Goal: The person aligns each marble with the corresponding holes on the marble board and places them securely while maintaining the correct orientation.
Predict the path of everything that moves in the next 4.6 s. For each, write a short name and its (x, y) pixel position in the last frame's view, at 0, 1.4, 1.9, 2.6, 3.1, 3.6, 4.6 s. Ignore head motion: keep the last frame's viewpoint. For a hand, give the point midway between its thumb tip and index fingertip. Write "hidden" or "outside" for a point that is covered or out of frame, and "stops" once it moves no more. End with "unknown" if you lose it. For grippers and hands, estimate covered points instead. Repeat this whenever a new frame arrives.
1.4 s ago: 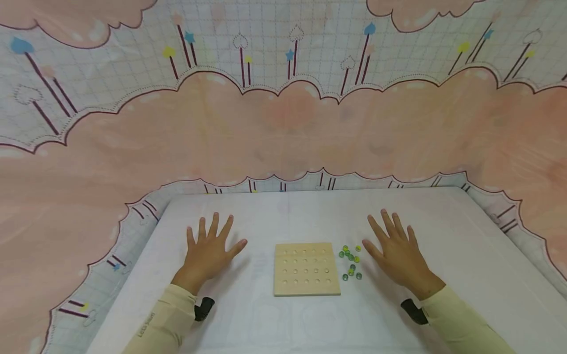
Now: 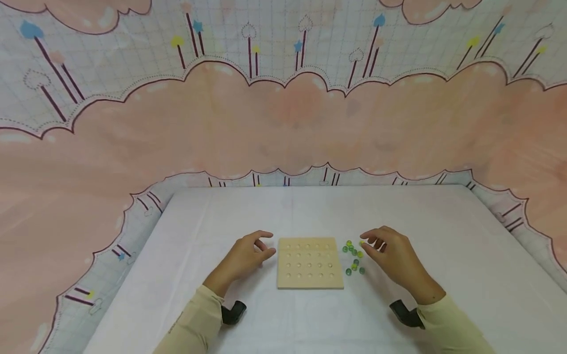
left hand: (269, 242) (277, 257) stops
right hand: (356, 243) (356, 246) (356, 249) (356, 253) stops

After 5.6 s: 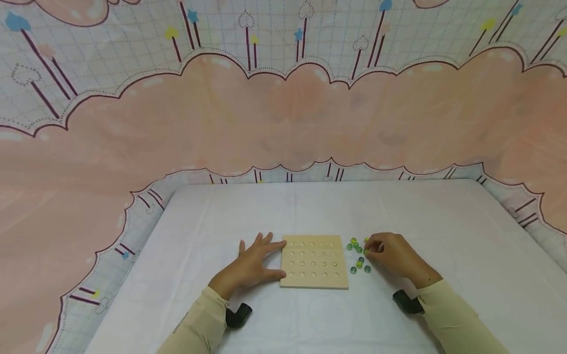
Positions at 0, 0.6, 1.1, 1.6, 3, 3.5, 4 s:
yellow glass marble: (366, 251) (366, 250) (361, 243) (347, 250) (336, 268) (336, 272) (336, 274)
right hand: (360, 254) (359, 252) (353, 246) (340, 252) (331, 269) (331, 274) (330, 275)

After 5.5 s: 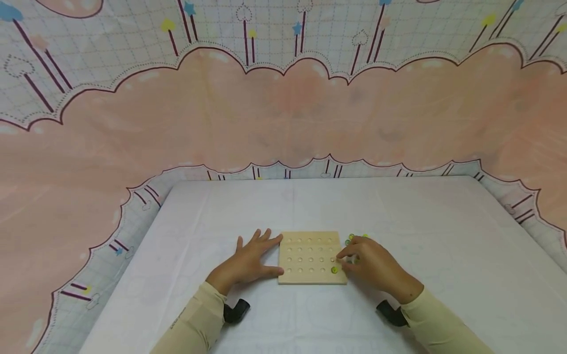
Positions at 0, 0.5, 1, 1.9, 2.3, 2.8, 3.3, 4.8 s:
green glass marble: hidden hidden hidden (359, 246) (360, 245) (361, 246) (360, 248) (338, 253)
right hand: (334, 263) (342, 257) (349, 251) (355, 248) (355, 246) (355, 248) (355, 251) (333, 255)

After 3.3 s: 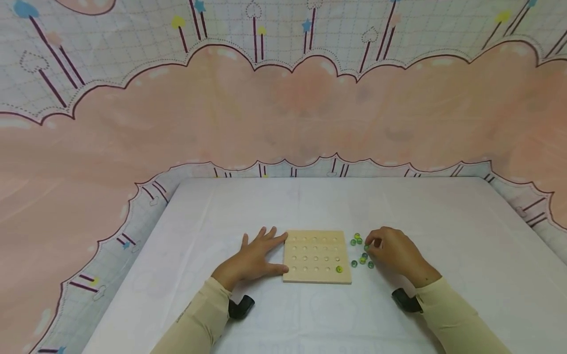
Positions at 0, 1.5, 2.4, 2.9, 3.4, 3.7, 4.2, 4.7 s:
green glass marble: (367, 248) (344, 252) (339, 258) stops
right hand: (362, 250) (339, 253) (334, 259) (334, 259) (334, 259) (334, 258) (342, 253) (349, 251)

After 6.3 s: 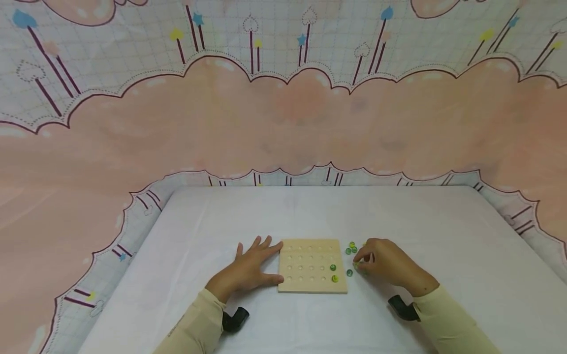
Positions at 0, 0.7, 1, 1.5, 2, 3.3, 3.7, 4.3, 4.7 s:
yellow glass marble: (356, 265) (348, 252) (342, 247) (335, 249) (336, 248) (332, 253) (334, 259) stops
right hand: (351, 267) (342, 255) (337, 251) (330, 251) (330, 250) (326, 254) (329, 261) (328, 261) (333, 255)

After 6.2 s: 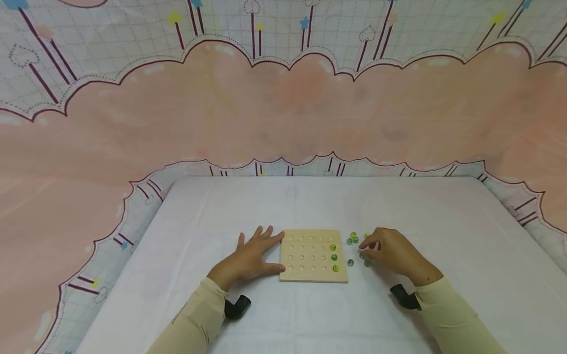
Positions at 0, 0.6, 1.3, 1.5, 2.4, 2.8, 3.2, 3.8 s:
dark green glass marble: (362, 255) (362, 254) (361, 253) (360, 252) (342, 237) (335, 237) stops
right hand: (355, 253) (357, 255) (355, 255) (354, 254) (336, 239) (330, 237) stops

